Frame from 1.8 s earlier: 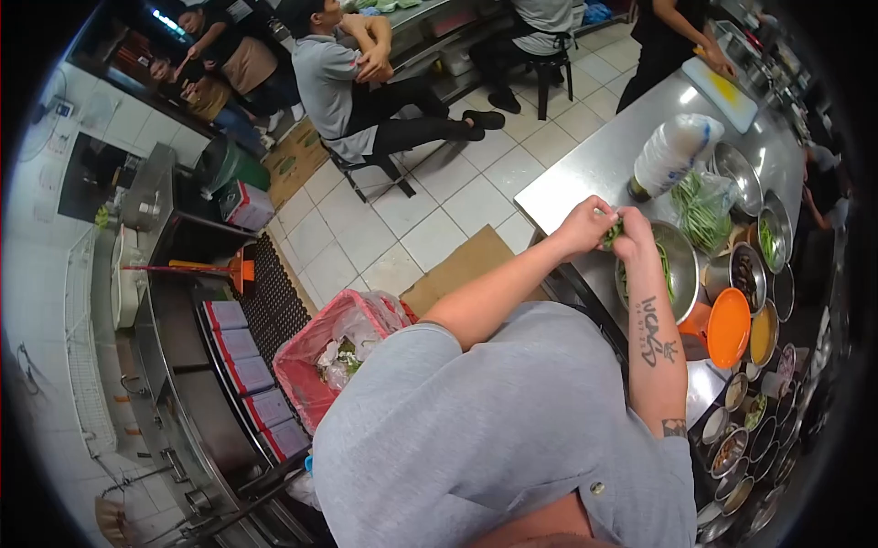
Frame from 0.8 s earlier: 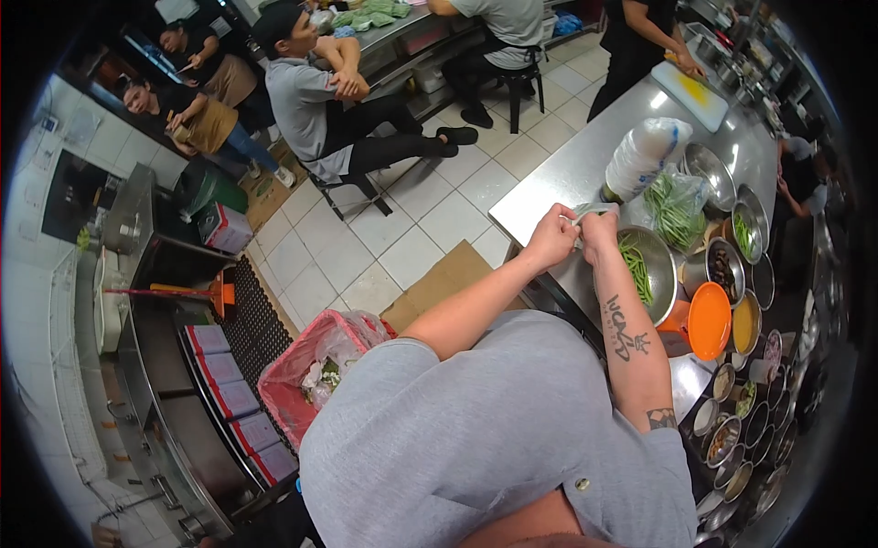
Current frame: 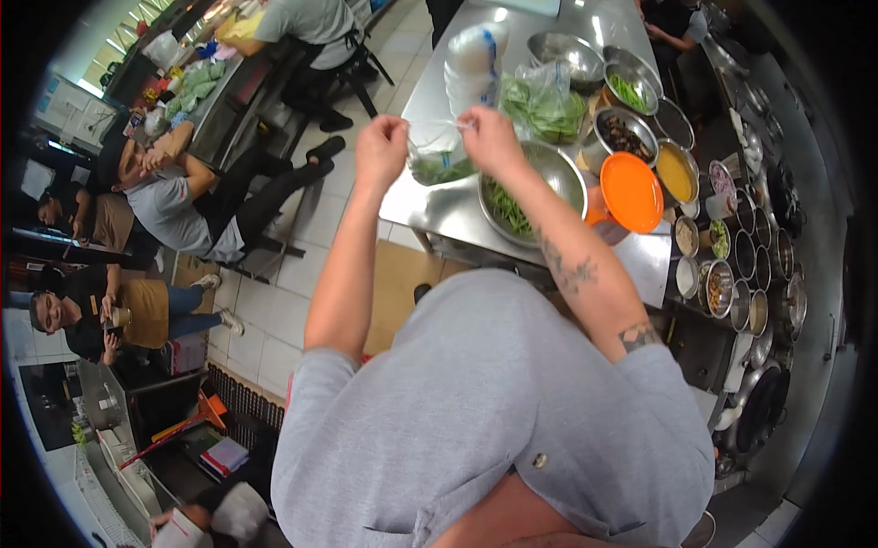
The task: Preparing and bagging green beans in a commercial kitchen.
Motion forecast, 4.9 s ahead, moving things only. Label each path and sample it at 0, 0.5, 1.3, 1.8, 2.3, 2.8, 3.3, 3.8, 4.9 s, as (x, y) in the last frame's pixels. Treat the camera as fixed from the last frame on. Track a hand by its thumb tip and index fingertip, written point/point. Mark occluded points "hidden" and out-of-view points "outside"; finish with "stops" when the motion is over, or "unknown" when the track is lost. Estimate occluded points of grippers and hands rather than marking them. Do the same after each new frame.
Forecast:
small clear plastic bag of green beans: (439, 156) (452, 173) (467, 180) (473, 183) (455, 178) (452, 183) (452, 185) (453, 188) (441, 197)
handful of green beans: hidden hidden hidden hidden (517, 194) (536, 156) (541, 163) (543, 147) (532, 148)
left hand: (403, 116)/(404, 119) (424, 163)/(424, 160) (456, 154)/(456, 157) (461, 141)/(463, 144) (451, 154)/(452, 158) (462, 188)/(459, 185) (472, 202)/(469, 200) (461, 211)/(456, 207) (481, 128)/(502, 126)
right hand: (462, 126)/(461, 120) (469, 132)/(468, 129) (519, 213)/(511, 168) (523, 227)/(507, 179) (530, 200)/(520, 183) (525, 161)/(533, 144) (526, 163)/(540, 155) (526, 142)/(530, 142) (536, 115)/(527, 125)

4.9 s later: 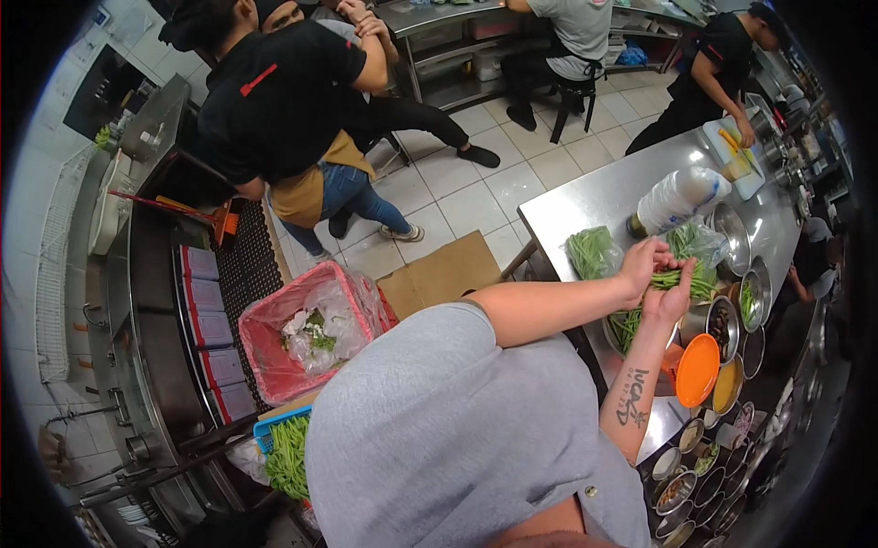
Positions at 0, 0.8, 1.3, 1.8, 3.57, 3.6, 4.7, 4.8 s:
small clear plastic bag of green beans: (593, 253) (593, 253) (593, 253) (593, 253) (591, 238) (590, 236) (591, 250) (587, 248)
handful of green beans: (672, 279) (668, 292) (613, 338) (612, 340) (615, 277) (615, 275) hidden hidden
left hand: (655, 235)/(667, 247) (666, 241)/(675, 262) (658, 297)/(659, 309) (643, 331)/(645, 339) (615, 256)/(611, 253) (611, 256)/(607, 253) (615, 216)/(608, 218) (620, 221)/(614, 224)
right hand: (695, 262)/(684, 263) (697, 261)/(685, 271) (616, 318)/(609, 316) (599, 328)/(598, 329) (607, 248)/(604, 246) (610, 244)/(609, 242) (624, 237)/(624, 221) (625, 263)/(638, 242)

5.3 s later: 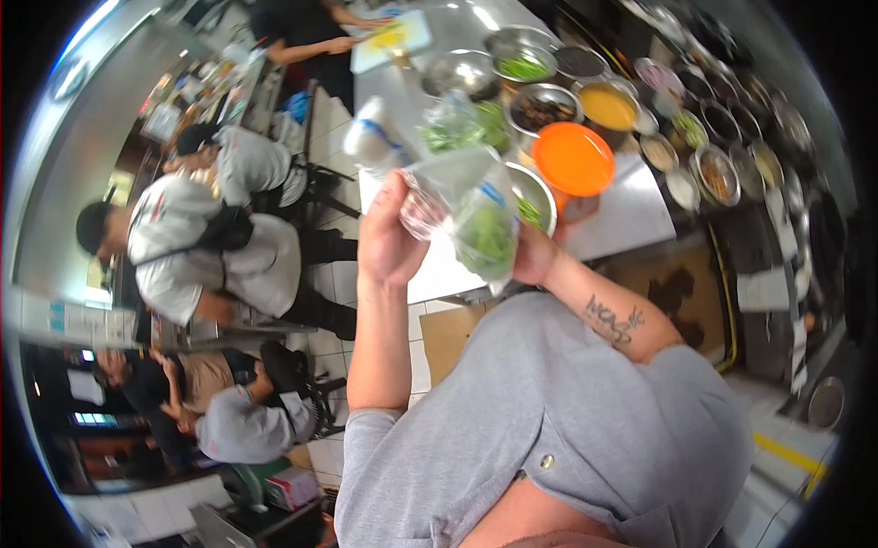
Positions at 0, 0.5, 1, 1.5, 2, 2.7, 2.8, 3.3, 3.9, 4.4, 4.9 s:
small clear plastic bag of green beans: (473, 219) (538, 171) (554, 154) (552, 152) (552, 152) (432, 220) (419, 236) (438, 259) stops
handful of green beans: hidden hidden hidden hidden hidden hidden hidden (488, 216) (494, 191) (513, 270) (491, 266)
left hand: (393, 175)/(411, 178) (506, 166)/(499, 164) (518, 146)/(518, 144) (506, 146)/(498, 137) (454, 129)/(454, 146) (388, 186)/(399, 200) (392, 213)/(402, 226) (420, 263)/(424, 271) (447, 282)/(444, 281) (463, 264)/(458, 260) (459, 256)/(459, 251)
right hand: (501, 214)/(465, 208) (559, 173)/(555, 148) (646, 168)/(638, 156) (656, 195)/(650, 186) (660, 203)/(656, 195) (500, 220)/(488, 195) (503, 227)/(476, 205) (506, 217)/(494, 211) (486, 186)/(480, 180) (487, 246)/(486, 258) (479, 256)/(467, 253)

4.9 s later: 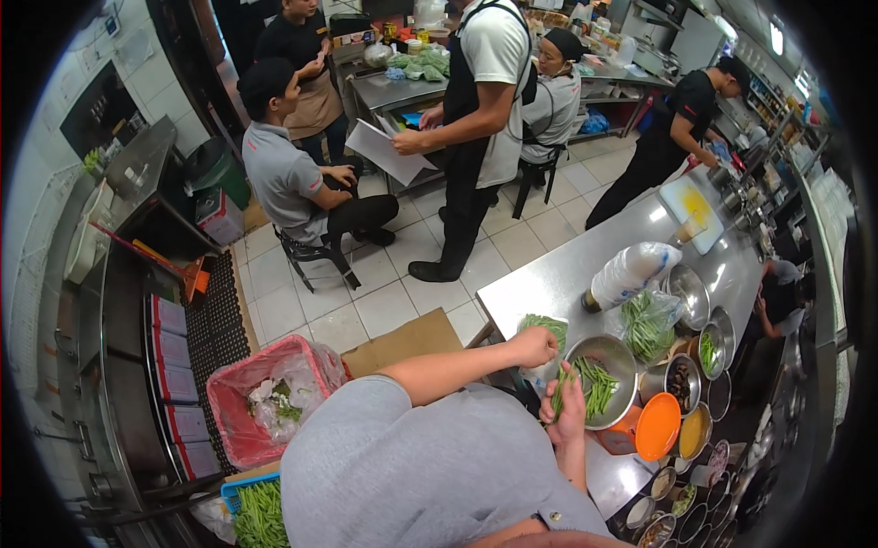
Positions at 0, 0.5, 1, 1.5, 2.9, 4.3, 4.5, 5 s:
small clear plastic bag of green beans: (543, 338) (541, 341) (536, 333) (540, 328) (570, 320) (662, 400) (655, 393) (656, 404)
handful of green beans: (558, 392) (549, 396) (532, 402) (541, 390) hidden hidden hidden hidden
left hand: (551, 355)/(554, 353) (547, 354)/(549, 350) (541, 362)/(543, 359) (562, 342)/(561, 338) (577, 332)/(575, 336) (458, 424)/(461, 418) (468, 433)/(471, 428) (462, 437)/(465, 431)
right hand: (567, 380)/(562, 365) (562, 375)/(546, 367) (528, 373)/(526, 376) (541, 352)/(537, 349) (539, 386)/(580, 369) (693, 413)/(684, 413) (683, 405)/(677, 405) (693, 409)/(707, 407)

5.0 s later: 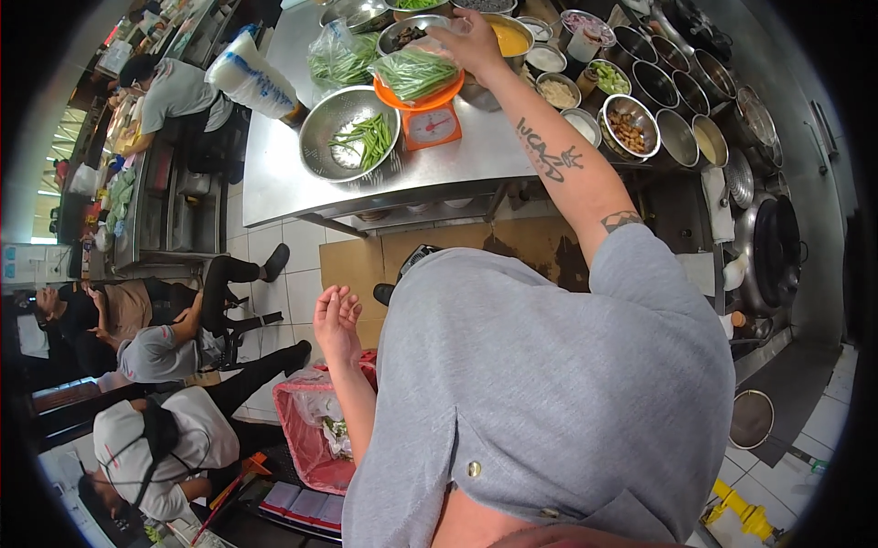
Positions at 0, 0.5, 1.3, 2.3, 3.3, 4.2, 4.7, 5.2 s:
small clear plastic bag of green beans: (416, 71) (401, 67) (312, 200) (296, 216) (329, 95) (329, 95) (329, 95) hidden
steel colander: (348, 133) (348, 133) (348, 133) (348, 133) (287, 192) (183, 225) (154, 197) (135, 224)
bundle of plastic bags on a bottle: (254, 78) (254, 78) (254, 78) (254, 78) (254, 78) (290, 70) (219, 63) (143, 118)
handful of green beans: (366, 140) (366, 140) (366, 140) (366, 140) (304, 189) (194, 223) (162, 195) (139, 221)
left hand: (333, 294)/(336, 288) (338, 286)/(336, 279) (332, 259)/(314, 242) (293, 223)/(305, 222) (302, 232)/(308, 228) (194, 258)/(201, 252) (164, 218)/(169, 214) (145, 228)/(148, 228)
right hand: (432, 29)/(455, 12) (466, 38)/(468, 35) (339, 147)/(331, 154) (317, 216)/(313, 202) (323, 65)/(326, 38) (311, 100)/(337, 79) (246, 102)/(257, 87) (173, 153)/(175, 141)

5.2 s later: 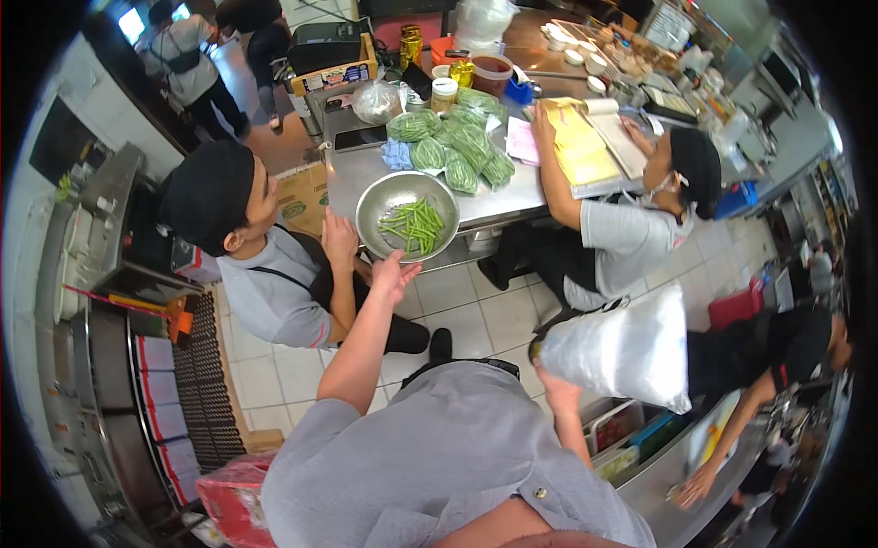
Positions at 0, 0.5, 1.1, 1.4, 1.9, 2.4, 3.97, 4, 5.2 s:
steel colander: (406, 216) (387, 190) (390, 185) (390, 185) (390, 185) (390, 185) (432, 189) (441, 186) (684, 425)
bundle of plastic bags on a bottle: (617, 349) (604, 230) (541, 102) (524, 80) (516, 76) (564, 76) (527, 77) stops
handful of green beans: (413, 225) (398, 195) (398, 193) (398, 193) (398, 193) (398, 193) (452, 202) (461, 201) (661, 447)
left hand: (401, 249)/(403, 245) (378, 227)/(382, 236) (542, 154)/(512, 103) (502, 145)/(466, 108) (476, 138)/(472, 134) (520, 105)/(512, 111) (450, 203)/(425, 173) (459, 205)/(435, 175) (649, 458)/(649, 448)
right hand: (531, 367)/(554, 347) (545, 286)/(552, 267) (510, 195)/(509, 167) (480, 165)/(481, 141) (501, 154)/(498, 126) (528, 96)/(545, 87) (469, 222)/(457, 207) (473, 223)/(463, 205) (645, 424)/(646, 427)

